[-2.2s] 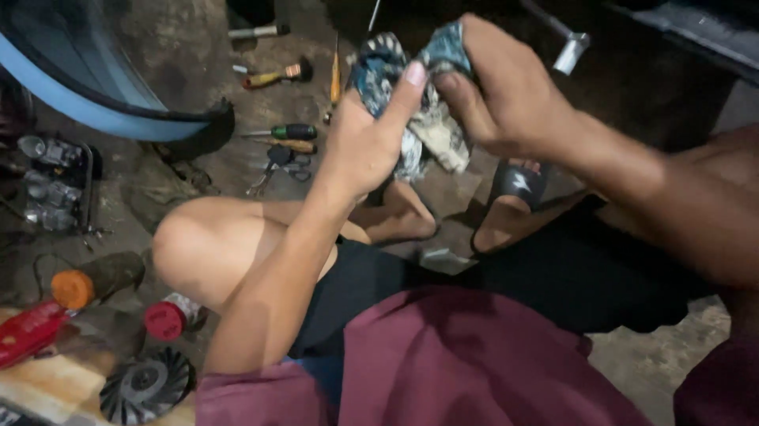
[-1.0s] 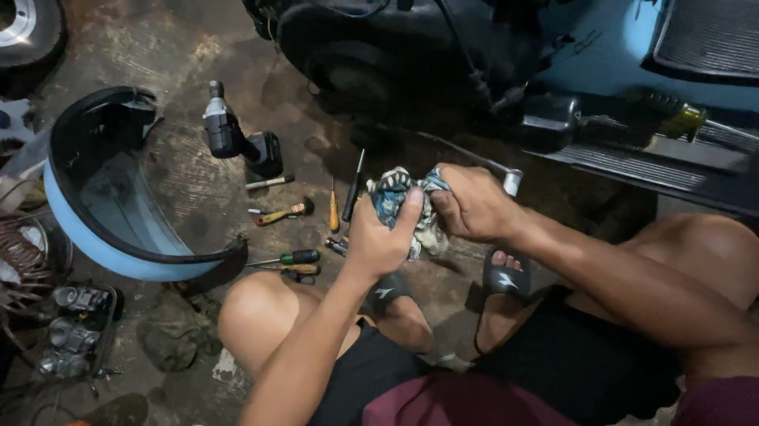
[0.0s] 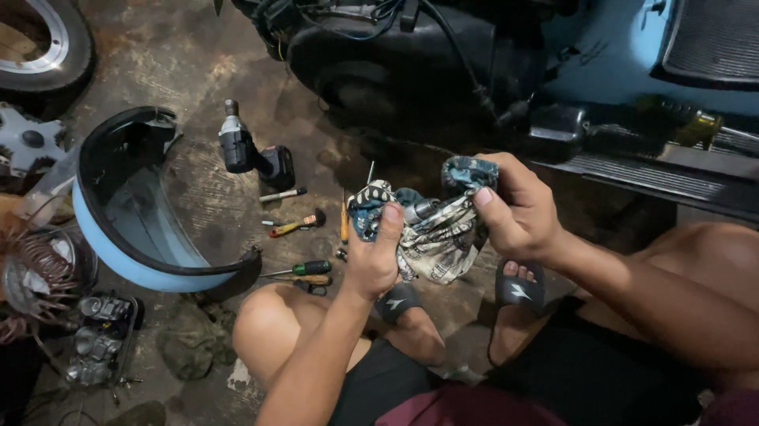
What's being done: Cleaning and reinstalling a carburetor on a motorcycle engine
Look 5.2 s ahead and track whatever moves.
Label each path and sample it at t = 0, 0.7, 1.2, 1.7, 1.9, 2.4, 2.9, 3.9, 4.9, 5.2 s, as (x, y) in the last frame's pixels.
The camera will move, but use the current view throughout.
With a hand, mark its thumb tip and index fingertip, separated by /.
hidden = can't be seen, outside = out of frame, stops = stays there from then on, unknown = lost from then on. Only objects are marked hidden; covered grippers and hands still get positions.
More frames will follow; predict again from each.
blue and white patterned rag: (425, 222) (427, 231) (421, 231) (412, 224) (414, 219) (408, 173) (510, 186) (472, 150) stops
spark plug: (420, 211) (432, 219) (430, 212) (429, 206) (423, 207) (504, 124) (571, 43) (550, 30) stops
left hand: (392, 213)/(400, 210) (427, 214)/(424, 232) (405, 212)/(420, 217) (404, 201)/(416, 208) (403, 192)/(411, 216) (413, 181)/(404, 170) (508, 206)/(506, 176) (488, 147)/(484, 127) (482, 152)/(482, 131) (482, 153)/(482, 134)
right hand: (484, 192)/(468, 175) (460, 212)/(448, 204) (454, 209)/(446, 197) (444, 216)/(438, 185) (437, 211)/(432, 196) (514, 157)/(502, 138) (575, 47)/(578, 40) (553, 41)/(554, 28) (567, 38)/(564, 25) (565, 43)/(563, 29)

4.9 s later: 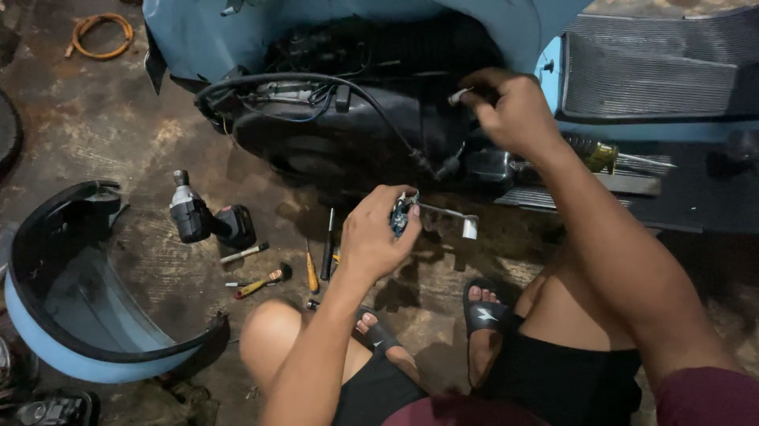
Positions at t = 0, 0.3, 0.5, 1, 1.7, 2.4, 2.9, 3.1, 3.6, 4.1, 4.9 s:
right hand: (472, 101)/(468, 89) (471, 104)/(468, 91) (468, 104)/(467, 95) (464, 107)/(466, 95) (468, 110)/(466, 95) (453, 92)/(468, 94) (453, 97)/(467, 94) stops

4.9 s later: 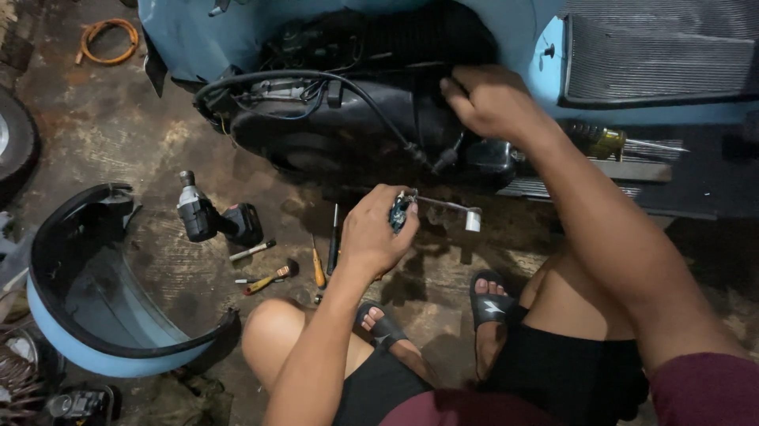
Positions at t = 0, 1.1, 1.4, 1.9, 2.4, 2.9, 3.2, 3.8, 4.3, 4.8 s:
blue and white patterned rag: (401, 211) (399, 212) (399, 212) (464, 197) (560, 102) (548, 94) (547, 78) (552, 61) (552, 68) (426, 149)
left hand: (409, 210)/(406, 193) (409, 210)/(405, 194) (409, 212)/(405, 196) (474, 202)/(473, 182) (560, 94)/(556, 77) (546, 85)/(532, 85) (542, 69)/(527, 79) (552, 62)/(538, 47) (542, 69)/(534, 57) (391, 127)/(402, 124)
right hand: (449, 90)/(458, 87) (447, 91)/(456, 87) (445, 93)/(462, 85) (545, 33)/(551, 33) (545, 3)/outside outside outside outside/(528, 1) outside/(543, 19) (543, 38)/(529, 44)

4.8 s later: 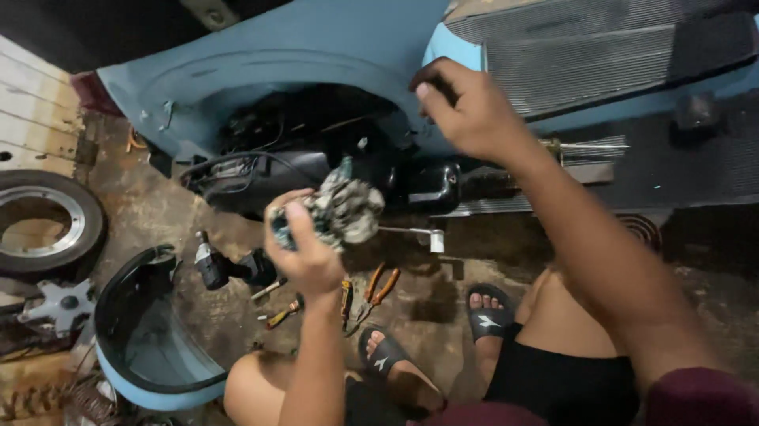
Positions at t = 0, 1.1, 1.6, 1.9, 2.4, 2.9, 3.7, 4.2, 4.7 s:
blue and white patterned rag: (336, 209) (309, 250) (313, 255) (322, 255) (335, 256) stops
left hand: (298, 200)/(311, 193) (279, 244)/(292, 236) (282, 249)/(295, 241) (297, 247)/(308, 240) (310, 249)/(320, 242) stops
right hand: (422, 93)/(417, 98) (377, 156)/(381, 137) (371, 148)/(381, 140) (369, 150)/(384, 146) (372, 149)/(379, 137) (372, 150)/(382, 143) (369, 145)/(387, 147) (369, 144)/(385, 144) (375, 148)/(384, 139)

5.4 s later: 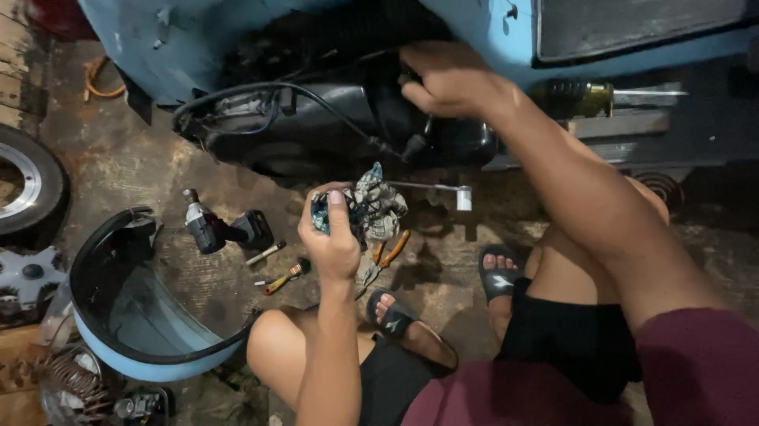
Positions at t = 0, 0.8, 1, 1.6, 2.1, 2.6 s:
right hand: (408, 83)/(412, 65) (414, 87)/(410, 50) (420, 92)/(411, 60) (419, 89)/(417, 62) (420, 91)/(413, 69) (426, 95)/(415, 67)

